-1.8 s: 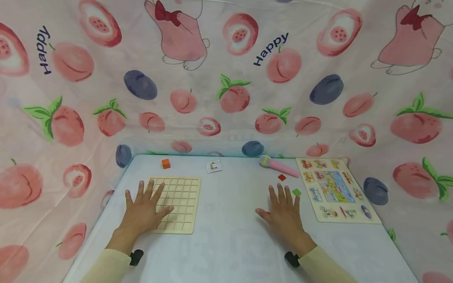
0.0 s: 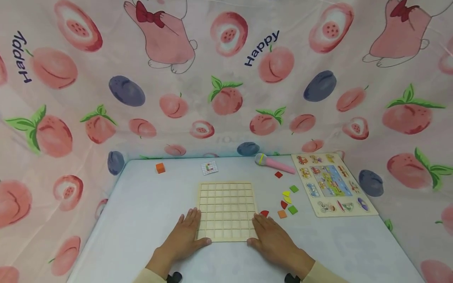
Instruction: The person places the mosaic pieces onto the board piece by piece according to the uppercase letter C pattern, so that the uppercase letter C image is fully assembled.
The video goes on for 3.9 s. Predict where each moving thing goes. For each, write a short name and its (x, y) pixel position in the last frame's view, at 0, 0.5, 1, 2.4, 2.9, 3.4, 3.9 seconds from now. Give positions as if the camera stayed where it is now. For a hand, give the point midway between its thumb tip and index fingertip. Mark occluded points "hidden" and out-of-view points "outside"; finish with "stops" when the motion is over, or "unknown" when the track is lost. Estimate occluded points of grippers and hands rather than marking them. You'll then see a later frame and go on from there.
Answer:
right hand: (251, 229) (256, 231) (255, 233) (255, 235) (263, 221) (285, 199) (289, 198)

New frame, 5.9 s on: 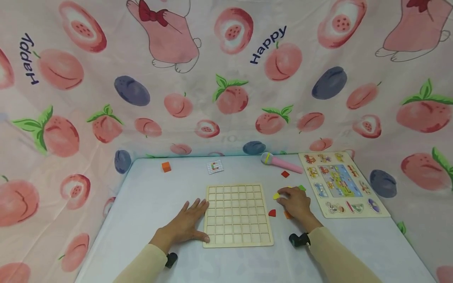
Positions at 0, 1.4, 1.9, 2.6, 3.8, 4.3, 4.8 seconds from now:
yellow mosaic piece: (276, 196) (253, 184) (231, 190) (228, 196) stops
right hand: (280, 195) (255, 182) (233, 189) (231, 195) (230, 196) (235, 191) (259, 178)

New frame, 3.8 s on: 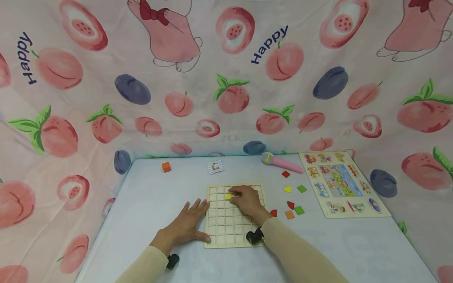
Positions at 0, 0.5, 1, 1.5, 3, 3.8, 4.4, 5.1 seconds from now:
red square mosaic piece: (286, 175) (286, 175) (286, 175) (286, 175) (282, 179) (280, 176) (273, 179) (258, 183)
right hand: (231, 195) (236, 190) (260, 177) (287, 172) (284, 180) (282, 177) (276, 178) (262, 183)

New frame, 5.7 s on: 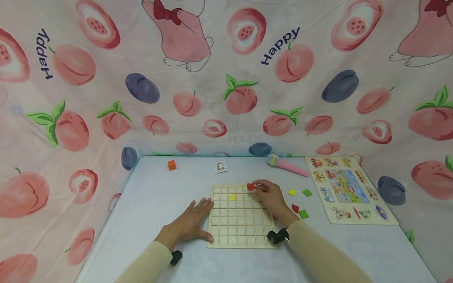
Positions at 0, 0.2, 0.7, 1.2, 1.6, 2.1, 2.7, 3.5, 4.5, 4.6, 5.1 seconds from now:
red square mosaic piece: (251, 186) (246, 188) (241, 194) stops
right hand: (254, 186) (248, 187) (244, 193) (242, 196) (242, 196) (242, 194) (253, 186) (291, 186) (294, 193) (292, 194) (289, 195)

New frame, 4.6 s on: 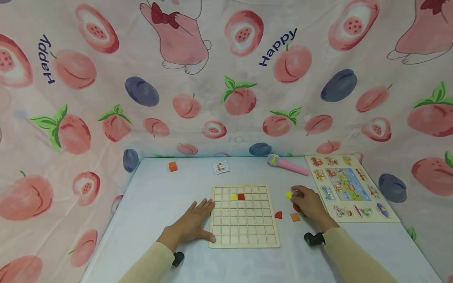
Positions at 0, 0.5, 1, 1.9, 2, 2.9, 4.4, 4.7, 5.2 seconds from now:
yellow mosaic piece: (289, 195) (287, 194) (287, 194) (285, 195) (285, 195) (275, 187) (248, 196) stops
right hand: (293, 193) (290, 195) (289, 194) (288, 196) (288, 196) (277, 187) (249, 197) stops

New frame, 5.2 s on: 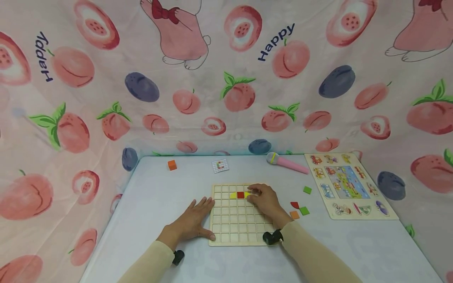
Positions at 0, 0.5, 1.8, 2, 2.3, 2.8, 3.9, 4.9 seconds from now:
green square mosaic piece: (307, 189) (307, 189) hidden hidden hidden (307, 189) (306, 189) (296, 180)
right hand: (249, 193) (250, 191) (284, 183) (295, 183) (305, 182) (308, 188) (307, 189) (299, 180)

